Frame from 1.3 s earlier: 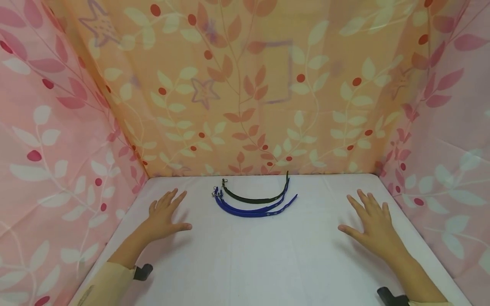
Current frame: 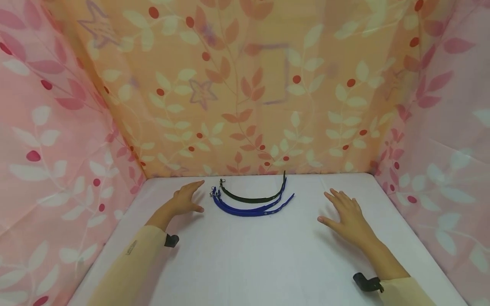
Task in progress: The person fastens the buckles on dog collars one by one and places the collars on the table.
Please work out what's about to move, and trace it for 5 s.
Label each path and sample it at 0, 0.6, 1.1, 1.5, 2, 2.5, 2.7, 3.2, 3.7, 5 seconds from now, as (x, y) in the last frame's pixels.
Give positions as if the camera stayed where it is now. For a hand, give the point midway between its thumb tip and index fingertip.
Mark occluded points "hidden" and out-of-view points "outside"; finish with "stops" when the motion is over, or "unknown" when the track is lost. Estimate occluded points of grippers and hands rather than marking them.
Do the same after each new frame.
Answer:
blue dog collar: (249, 214) (249, 214) (249, 214) (249, 215) (246, 217) (244, 217) (243, 218) (245, 226) (253, 232) (267, 241)
left hand: (202, 196) (209, 192) (214, 193) (213, 194) (206, 203) (200, 208) (197, 208) (193, 212) (201, 209) (234, 215)
right hand: (322, 208) (309, 202) (297, 200) (291, 199) (291, 205) (295, 208) (297, 208) (306, 207) (308, 200) (283, 212)

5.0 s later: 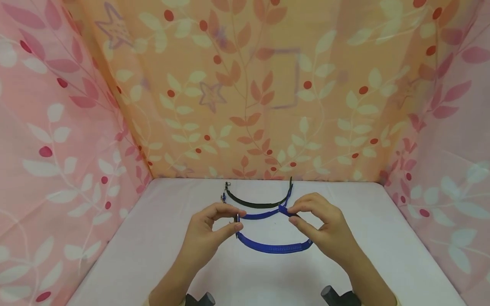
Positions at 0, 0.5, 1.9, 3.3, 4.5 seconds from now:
blue dog collar: (273, 249) (269, 252) (260, 245) (264, 258) (261, 258)
left hand: (240, 220) (249, 225) (245, 219) (251, 227) (265, 235)
right hand: (290, 219) (270, 232) (271, 230) (263, 233) (272, 225)

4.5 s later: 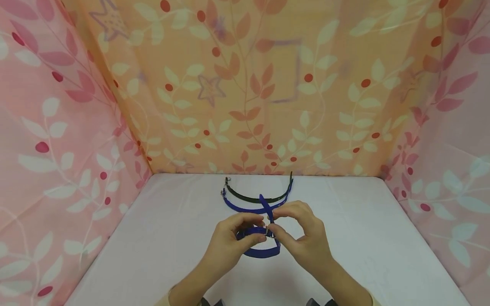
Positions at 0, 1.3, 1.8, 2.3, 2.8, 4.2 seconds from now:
left hand: (265, 230) (257, 229) (262, 233) (256, 228) (242, 216) (257, 226)
right hand: (272, 220) (273, 230) (268, 231) (267, 228) (270, 228) (271, 225)

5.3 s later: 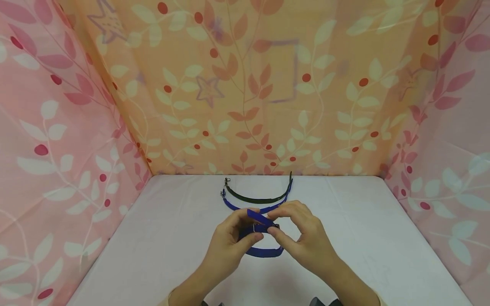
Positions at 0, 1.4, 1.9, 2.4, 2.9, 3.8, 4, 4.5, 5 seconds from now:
blue dog collar: (263, 252) (254, 254) (255, 256) (254, 253) (254, 239) (260, 236) (259, 231) (260, 217) (260, 207)
left hand: (260, 225) (260, 231) (260, 234) (258, 231) (248, 227) (239, 221) (242, 218) (244, 215) (242, 213)
right hand: (268, 225) (273, 227) (271, 235) (265, 232) (268, 229) (274, 228) (275, 224) (278, 230) (275, 225)

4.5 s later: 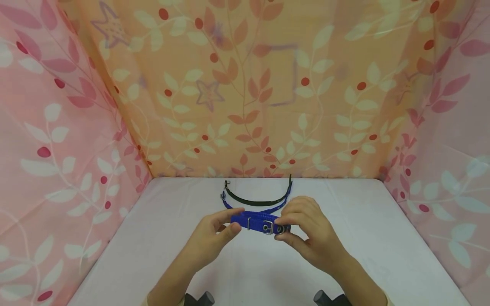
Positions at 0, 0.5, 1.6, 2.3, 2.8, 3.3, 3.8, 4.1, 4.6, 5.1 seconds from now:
blue dog collar: (259, 218) (259, 209) (254, 203) (224, 208) (208, 217) (203, 224) (203, 226) (204, 226) (207, 228) (207, 228)
left hand: (243, 217) (242, 215) (236, 212) (204, 222) (191, 231) (187, 238) (188, 242) (188, 242) (192, 230) (208, 210)
right hand: (276, 232) (274, 227) (272, 218) (240, 222) (222, 231) (216, 242) (216, 245) (216, 244) (223, 235) (249, 211)

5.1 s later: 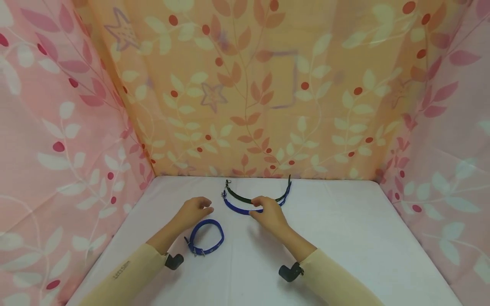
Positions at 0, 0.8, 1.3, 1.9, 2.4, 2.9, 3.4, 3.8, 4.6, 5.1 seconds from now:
blue dog collar: (247, 212) (247, 212) (254, 212) (255, 212) (255, 215) (256, 216) (258, 220) (261, 221) (262, 226) (261, 228)
left hand: (210, 207) (219, 195) (222, 195) (223, 198) (223, 197) (224, 195) (227, 192) (229, 190) (229, 198) (233, 204)
right hand: (250, 208) (279, 191) (286, 195) (286, 199) (288, 203) (289, 202) (290, 197) (293, 192) (299, 192) (294, 199)

